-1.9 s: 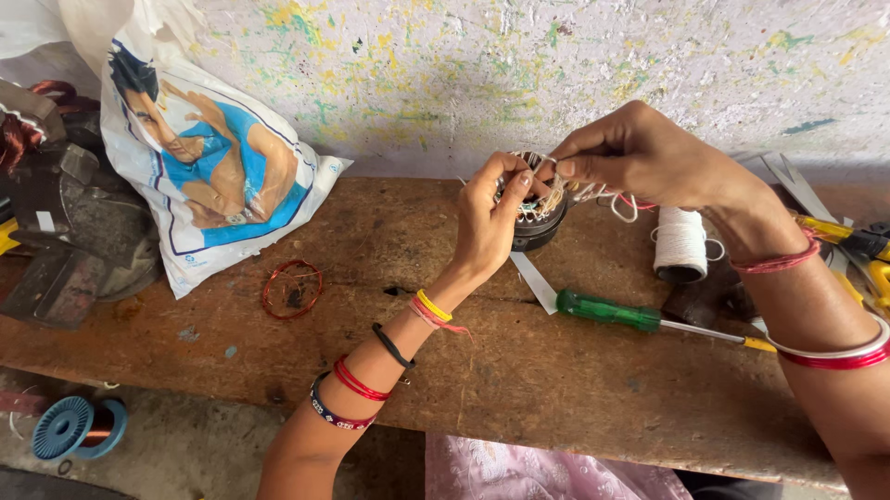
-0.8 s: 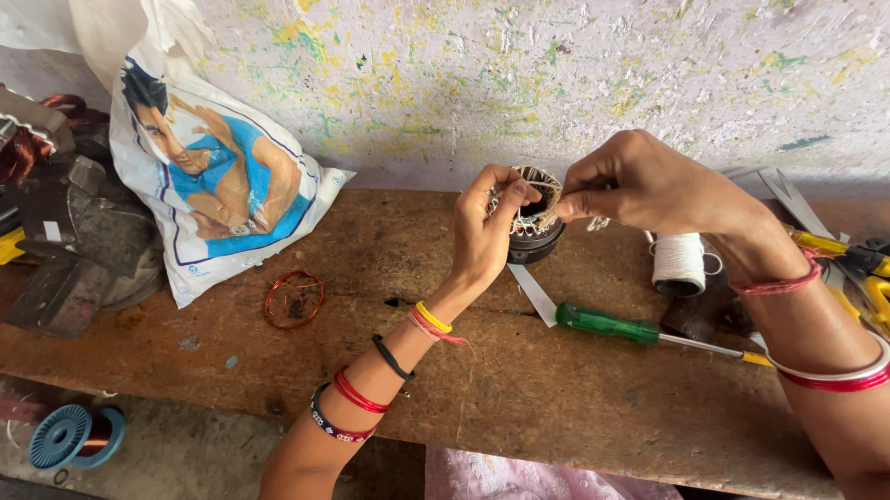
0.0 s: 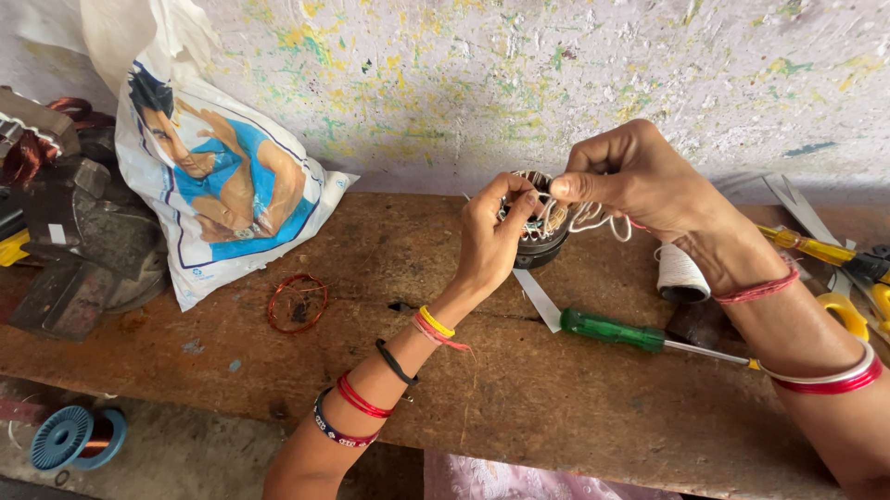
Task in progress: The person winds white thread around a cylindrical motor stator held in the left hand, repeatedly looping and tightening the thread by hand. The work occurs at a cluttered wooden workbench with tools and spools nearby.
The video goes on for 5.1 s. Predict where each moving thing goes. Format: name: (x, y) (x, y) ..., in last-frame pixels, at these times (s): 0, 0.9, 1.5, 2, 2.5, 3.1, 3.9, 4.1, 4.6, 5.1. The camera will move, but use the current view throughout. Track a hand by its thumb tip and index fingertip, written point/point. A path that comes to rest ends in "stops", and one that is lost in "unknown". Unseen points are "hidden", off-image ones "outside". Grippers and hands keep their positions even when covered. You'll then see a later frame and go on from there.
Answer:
length of white thread: (584, 217) (562, 231) (544, 198) (544, 203) (576, 195) (561, 200) (564, 209) (551, 221) (568, 219) (583, 218)
right hand: (552, 187)/(565, 204) (547, 238)/(549, 212) (543, 200)/(544, 195) (550, 189)/(556, 187) (631, 170)/(644, 164) (553, 245)/(558, 221) (574, 262)/(561, 241) (569, 216)/(561, 204) (548, 194)/(551, 180) (580, 194)/(575, 209)

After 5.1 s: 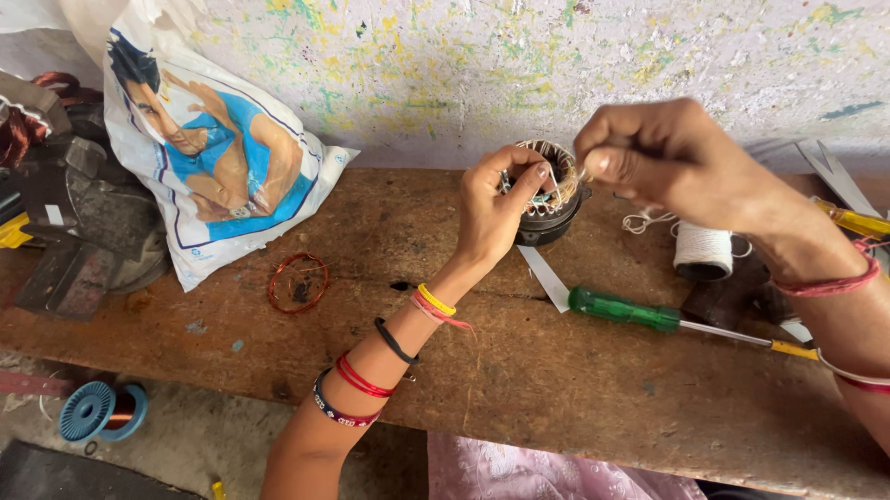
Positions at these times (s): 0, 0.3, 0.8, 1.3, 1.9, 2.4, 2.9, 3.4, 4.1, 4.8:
length of white thread: (591, 192) (566, 200) (551, 198) (558, 197) (558, 183) (560, 187) (580, 216) (573, 210) (568, 192) (560, 206)
left hand: (546, 167)/(548, 166) (552, 174)/(553, 170) (543, 167)/(546, 163) (552, 178)/(554, 168) (530, 181)/(540, 147) (543, 194)/(550, 170) (554, 191)/(551, 182) (572, 204)/(558, 187) (563, 217)/(553, 198) (566, 210)/(548, 190)
right hand: (586, 165)/(582, 181) (564, 199)/(579, 177) (543, 224)/(562, 193) (560, 210)/(559, 199) (571, 169)/(581, 162) (570, 171)/(579, 163) (562, 191)/(565, 217) (556, 190)/(560, 207) (567, 170)/(564, 190) (549, 193)/(553, 210)

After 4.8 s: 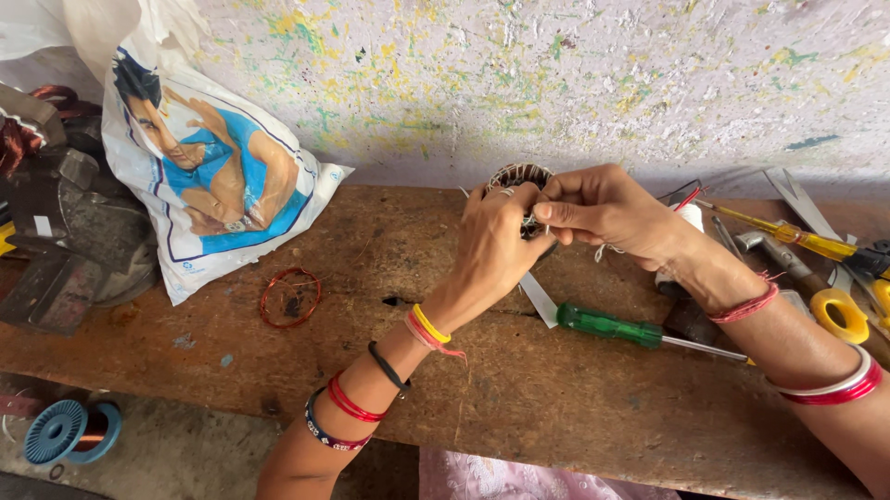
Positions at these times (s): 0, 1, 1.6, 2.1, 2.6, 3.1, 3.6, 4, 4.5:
length of white thread: (549, 224) (555, 185) (538, 225) (589, 217) (598, 192) (599, 195) (598, 192) (600, 199) (601, 199)
left hand: (555, 227)/(538, 208) (544, 240)/(542, 208) (551, 238)/(540, 209) (549, 247)/(536, 215) (553, 240)/(545, 214) (546, 223)/(541, 216) (548, 222)/(539, 213) (552, 232)/(541, 214) (562, 250)/(540, 217)
right hand: (539, 211)/(543, 228) (567, 150)/(558, 162) (536, 259)/(563, 287) (608, 210)/(609, 236) (622, 141)/(618, 168) (609, 154)/(612, 177) (613, 159)/(614, 178) (619, 166)/(621, 186) (619, 172)/(615, 188)

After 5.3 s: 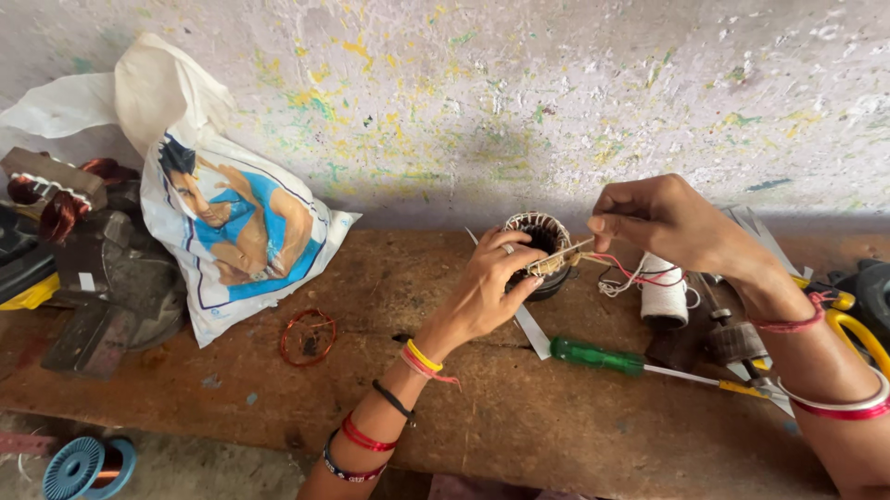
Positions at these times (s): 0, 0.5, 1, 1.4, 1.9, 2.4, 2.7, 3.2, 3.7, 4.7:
length of white thread: (581, 244) (592, 253) (581, 250) (589, 292) (591, 284) (605, 268) (578, 293) (595, 311) (586, 321) (582, 303)
left hand: (536, 281)/(539, 259) (531, 276)/(534, 262) (543, 294)/(538, 261) (536, 276)/(538, 257) (545, 293)/(537, 261) (542, 274)/(546, 263) (540, 274)/(540, 272) (570, 308)/(570, 309) (575, 315)/(572, 312) (581, 304)/(570, 284)
right hand: (597, 223)/(599, 237) (598, 229)/(609, 245) (590, 227)/(599, 248) (507, 294)/(516, 315) (580, 212)/(579, 235) (599, 195)/(595, 220) (579, 284)/(563, 267) (594, 271)/(598, 274) (594, 285)/(594, 284) (587, 283)/(572, 271)

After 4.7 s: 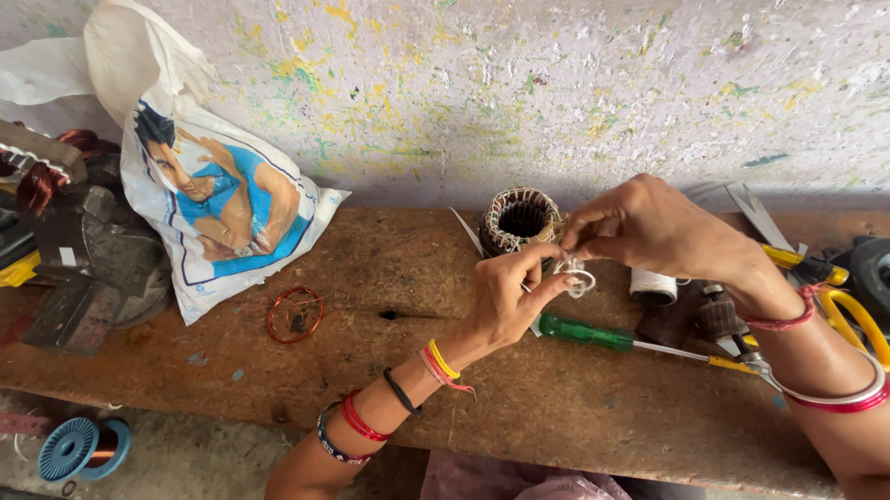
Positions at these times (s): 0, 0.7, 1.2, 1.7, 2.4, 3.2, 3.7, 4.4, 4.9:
length of white thread: (573, 276) (571, 261) (601, 247) (632, 255) (556, 294) (571, 283) (573, 295) (539, 293) (542, 293)
left hand: (572, 277)/(561, 258) (560, 266)/(559, 257) (558, 295)/(552, 298) (569, 310)/(564, 295) (588, 329)/(591, 323) (523, 244)/(525, 242) (517, 242)/(518, 242) (512, 232)/(512, 231) (514, 235)/(515, 234)
right hand: (578, 256)/(564, 244) (569, 233)/(563, 230) (648, 117)/(637, 134) (713, 76)/(711, 83) (537, 267)/(517, 261) (577, 248)/(552, 239) (596, 221)/(588, 218) (563, 283)/(560, 277) (578, 288)/(577, 285)

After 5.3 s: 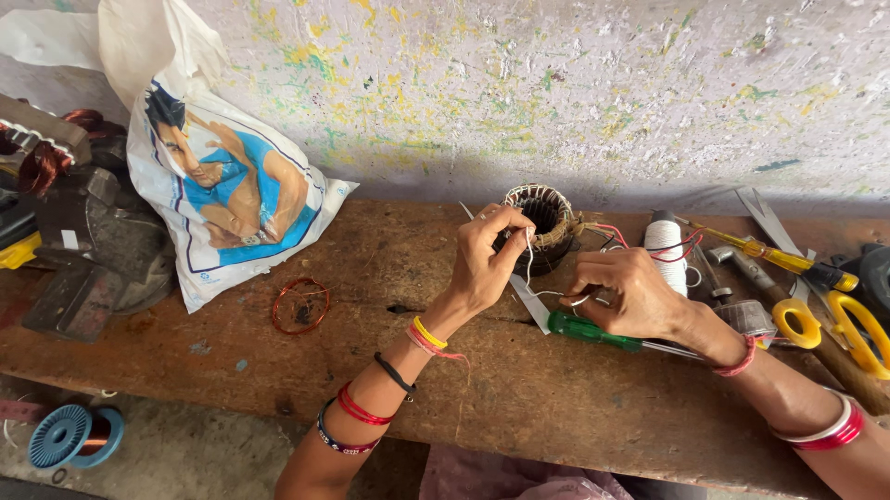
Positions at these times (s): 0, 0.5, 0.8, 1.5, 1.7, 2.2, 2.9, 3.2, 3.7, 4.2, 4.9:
length of white thread: (553, 293) (553, 291) (554, 291) (554, 291) (554, 292) (555, 291) (556, 292) (556, 292) (550, 290) (535, 283) (579, 292)
right hand: (576, 301)/(578, 298) (580, 291)/(571, 283) (579, 276)/(571, 263) (575, 281)/(577, 275) (570, 280)/(577, 276) (567, 280)/(570, 275) (563, 271)/(559, 261) (569, 263)/(580, 261) (550, 259)/(562, 261) (548, 279)/(562, 269) (546, 221)/(533, 219)

